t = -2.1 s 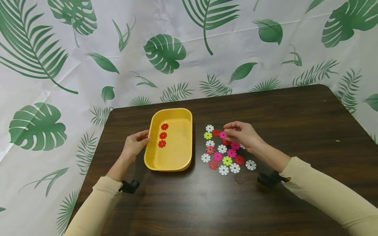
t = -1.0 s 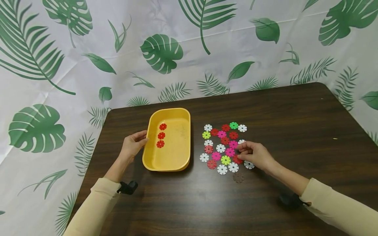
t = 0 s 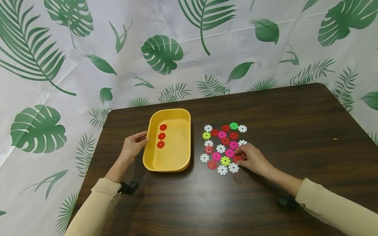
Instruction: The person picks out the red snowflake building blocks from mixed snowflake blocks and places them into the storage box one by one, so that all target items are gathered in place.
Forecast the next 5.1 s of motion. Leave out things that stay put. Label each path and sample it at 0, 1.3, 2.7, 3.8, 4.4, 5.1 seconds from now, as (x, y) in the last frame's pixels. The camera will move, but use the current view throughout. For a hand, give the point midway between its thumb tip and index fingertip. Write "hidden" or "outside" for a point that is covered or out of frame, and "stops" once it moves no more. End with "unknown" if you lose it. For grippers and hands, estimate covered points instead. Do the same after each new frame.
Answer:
red snowflake block: (237, 159) (238, 159) (233, 153) (178, 142) (161, 147) (160, 153)
right hand: (237, 159) (237, 160) (235, 150) (180, 139) (163, 144) (161, 150)

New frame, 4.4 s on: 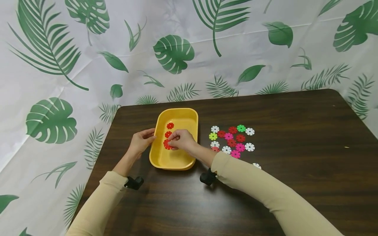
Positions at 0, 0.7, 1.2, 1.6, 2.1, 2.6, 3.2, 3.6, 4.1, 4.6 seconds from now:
right hand: (170, 142) (168, 148) (167, 148) (168, 148) (168, 147) (169, 145) (185, 130) (217, 125) (241, 126) (243, 132)

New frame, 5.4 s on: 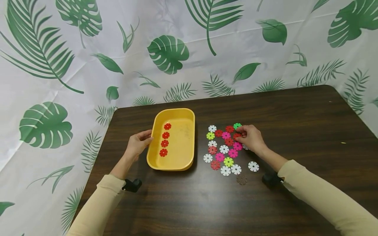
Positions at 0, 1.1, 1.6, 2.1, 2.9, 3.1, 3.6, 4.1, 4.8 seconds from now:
red snowflake block: (237, 137) (238, 137) (238, 136) (236, 137) (209, 132) (197, 133) (175, 142) (165, 150) (164, 161)
right hand: (238, 135) (237, 136) (238, 135) (238, 134) (211, 129) (200, 131) (178, 140) (167, 148) (165, 158)

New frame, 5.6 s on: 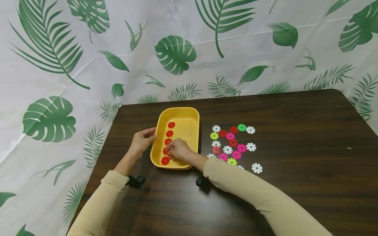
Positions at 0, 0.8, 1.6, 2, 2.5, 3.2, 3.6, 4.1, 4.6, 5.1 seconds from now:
right hand: (168, 153) (183, 137) (233, 122) (237, 124) (235, 126) (234, 128) (233, 129) (233, 129) (236, 128) (238, 128)

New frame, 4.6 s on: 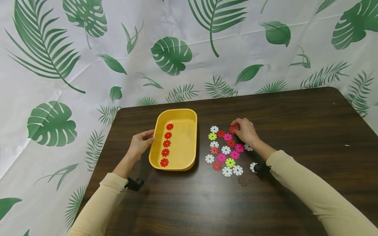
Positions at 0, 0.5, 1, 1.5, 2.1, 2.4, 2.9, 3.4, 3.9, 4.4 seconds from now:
red snowflake block: (234, 128) (235, 130) (219, 121) (187, 115) (170, 119) (174, 122) (177, 124) stops
right hand: (234, 128) (236, 128) (222, 118) (191, 113) (173, 118) (176, 120) (181, 122) (182, 121) (181, 115) (195, 108)

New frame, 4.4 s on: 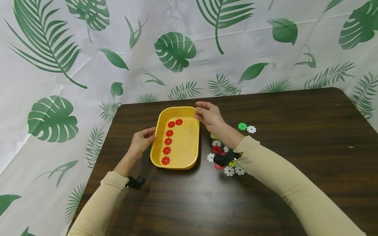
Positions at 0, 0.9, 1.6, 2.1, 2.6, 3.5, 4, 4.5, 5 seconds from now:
red snowflake block: (233, 143) (233, 143) (233, 143) (233, 143) (233, 142) (234, 141) (235, 141) (235, 136) (223, 128)
right hand: (198, 106) (232, 123) (236, 134) (235, 139) (234, 141) (234, 141) (235, 140) (235, 136) (225, 126)

